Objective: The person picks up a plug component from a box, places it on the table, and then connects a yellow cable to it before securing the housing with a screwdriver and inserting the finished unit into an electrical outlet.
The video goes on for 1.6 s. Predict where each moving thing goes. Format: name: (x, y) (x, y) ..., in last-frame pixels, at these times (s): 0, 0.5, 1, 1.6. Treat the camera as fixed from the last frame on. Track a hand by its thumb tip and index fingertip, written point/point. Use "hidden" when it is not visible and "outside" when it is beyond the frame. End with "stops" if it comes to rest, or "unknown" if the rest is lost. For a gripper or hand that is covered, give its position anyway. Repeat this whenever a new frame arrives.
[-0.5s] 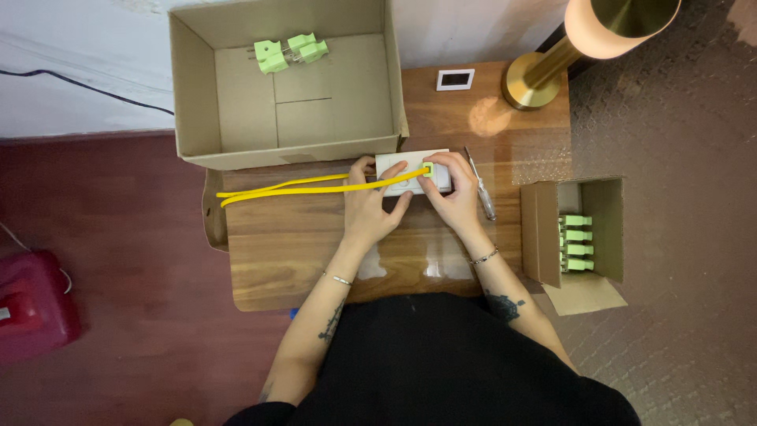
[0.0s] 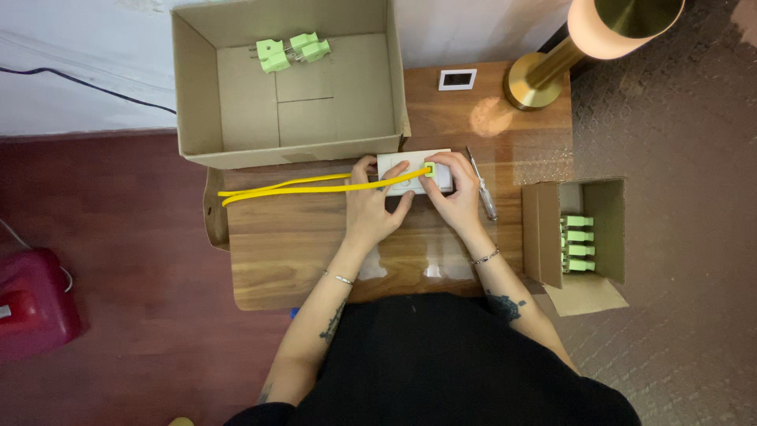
left hand: (413, 193)/(407, 162) (413, 193)/(411, 161) (409, 189)/(401, 155) (406, 177)/(391, 172)

